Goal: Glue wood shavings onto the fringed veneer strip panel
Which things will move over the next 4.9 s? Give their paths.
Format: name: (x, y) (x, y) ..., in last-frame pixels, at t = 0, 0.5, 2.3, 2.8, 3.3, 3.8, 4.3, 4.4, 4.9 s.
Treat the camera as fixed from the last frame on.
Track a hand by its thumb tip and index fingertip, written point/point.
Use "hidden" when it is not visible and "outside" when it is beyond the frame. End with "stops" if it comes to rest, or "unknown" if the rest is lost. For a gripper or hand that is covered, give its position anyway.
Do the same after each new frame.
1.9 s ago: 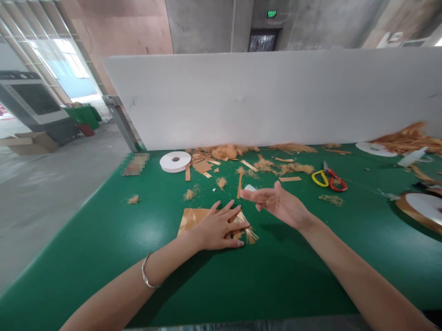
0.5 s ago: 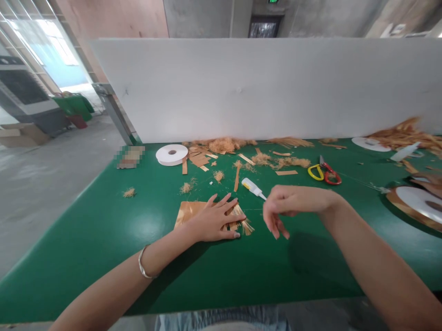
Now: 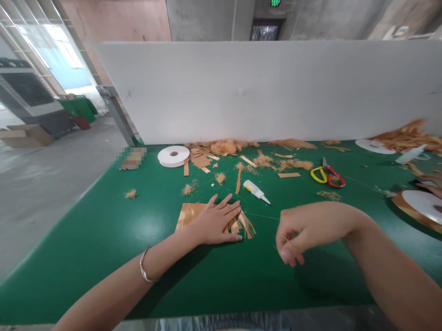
scissors with red and yellow handles: (327, 172) (327, 172) (327, 172) (320, 170) (311, 168) (298, 165) (242, 163) (242, 161) (274, 182)
thin golden thread strand: (269, 218) (269, 208) (274, 178) (265, 185) (285, 189) (268, 186) (249, 191) (249, 191) (243, 187)
left hand: (243, 241)/(245, 209) (244, 242)/(244, 206) (242, 180)/(228, 188) (241, 179)/(227, 187) (243, 190)/(242, 199) (250, 193)/(249, 203) (255, 201)/(253, 211) (256, 201)/(253, 210) (243, 185)/(244, 194)
right hand: (282, 261)/(297, 274) (287, 228)/(280, 216) (308, 167)/(302, 170) unknown

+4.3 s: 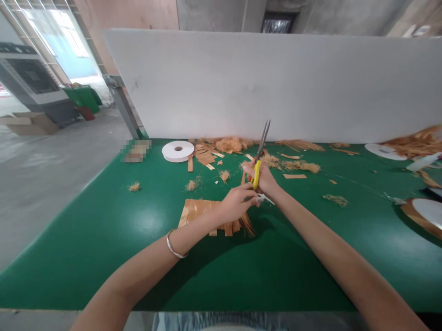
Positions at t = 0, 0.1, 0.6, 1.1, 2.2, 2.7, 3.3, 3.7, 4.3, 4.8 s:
scissors with red and yellow handles: (259, 158) (258, 157) (287, 182) (279, 210) (275, 206) (273, 208) (273, 210) (285, 211) (275, 209) (274, 209)
thin golden thread strand: (254, 188) (255, 189) (248, 185) (243, 189) stops
left hand: (261, 200)/(257, 209) (262, 200)/(258, 209) (249, 182)/(249, 192) (248, 182)/(243, 192) stops
right hand: (241, 165)/(251, 167) (241, 164)/(250, 166) (288, 188)/(286, 183) (287, 216)/(282, 213) (286, 212)/(284, 212) (283, 214)/(277, 209) (283, 215)/(278, 211) (298, 217)/(299, 218) (286, 214)/(285, 212) (284, 215)/(284, 213)

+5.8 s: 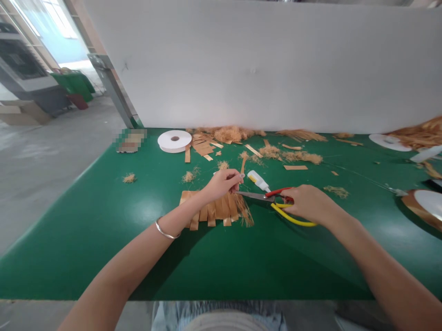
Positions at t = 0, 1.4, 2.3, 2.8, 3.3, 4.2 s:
scissors with red and yellow handles: (274, 200) (302, 165) stops
thin golden thread strand: (240, 181) (266, 153) (233, 159) (227, 165) (211, 163) (229, 161)
left hand: (245, 176)/(241, 186) (241, 167)/(236, 178) (231, 162)/(230, 146) (228, 167)/(229, 145) (206, 165)/(214, 162) (219, 150)/(224, 150)
right hand: (283, 205)/(285, 204) (299, 118)/(295, 127) (235, 136)/(243, 155) (219, 153)/(227, 164) (208, 169)/(199, 172) (239, 167)/(227, 144)

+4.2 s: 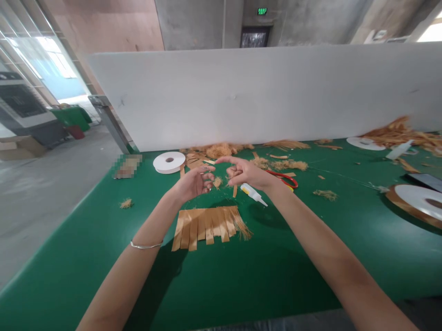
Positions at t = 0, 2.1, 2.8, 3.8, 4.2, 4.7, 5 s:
thin golden thread strand: (220, 179) (218, 187) (222, 187) (315, 157) (310, 175) stops
left hand: (209, 170)/(214, 169) (203, 174)/(197, 170) (222, 186)/(222, 187) (200, 168)/(203, 168) (201, 165)/(205, 164) (212, 206)/(213, 200) (226, 232)/(228, 214)
right hand: (229, 184)/(216, 164) (232, 179)/(230, 179) (227, 185)/(228, 183) (313, 156)/(314, 155) (330, 156)/(327, 151) (246, 199)/(241, 196) (242, 210)/(228, 212)

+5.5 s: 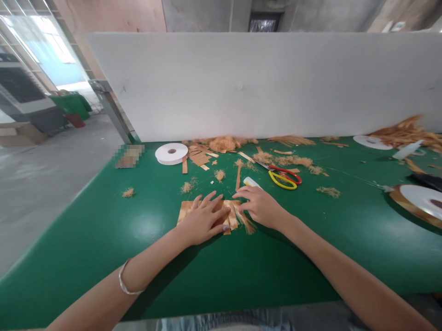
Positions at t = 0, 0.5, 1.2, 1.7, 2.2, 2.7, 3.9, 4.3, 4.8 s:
left hand: (228, 226)/(231, 209) (228, 225)/(230, 210) (224, 218)/(231, 212) (234, 203)/(227, 192) (238, 205)/(229, 194) (239, 207)/(230, 198) (235, 209)/(231, 201) stops
right hand: (243, 205)/(237, 213) (242, 210)/(240, 219) (234, 211)/(230, 212) (237, 201)/(236, 204) (238, 196)/(238, 200) (237, 202)/(238, 206) (237, 205)/(238, 209) (241, 196)/(242, 201) (240, 205)/(237, 208)

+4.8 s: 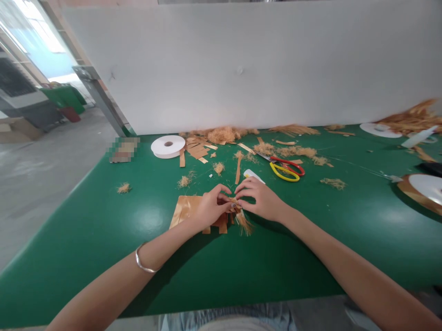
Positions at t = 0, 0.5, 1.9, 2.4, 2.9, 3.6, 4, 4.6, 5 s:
right hand: (239, 200)/(236, 202) (242, 193)/(242, 198) (263, 209)/(255, 202) unknown

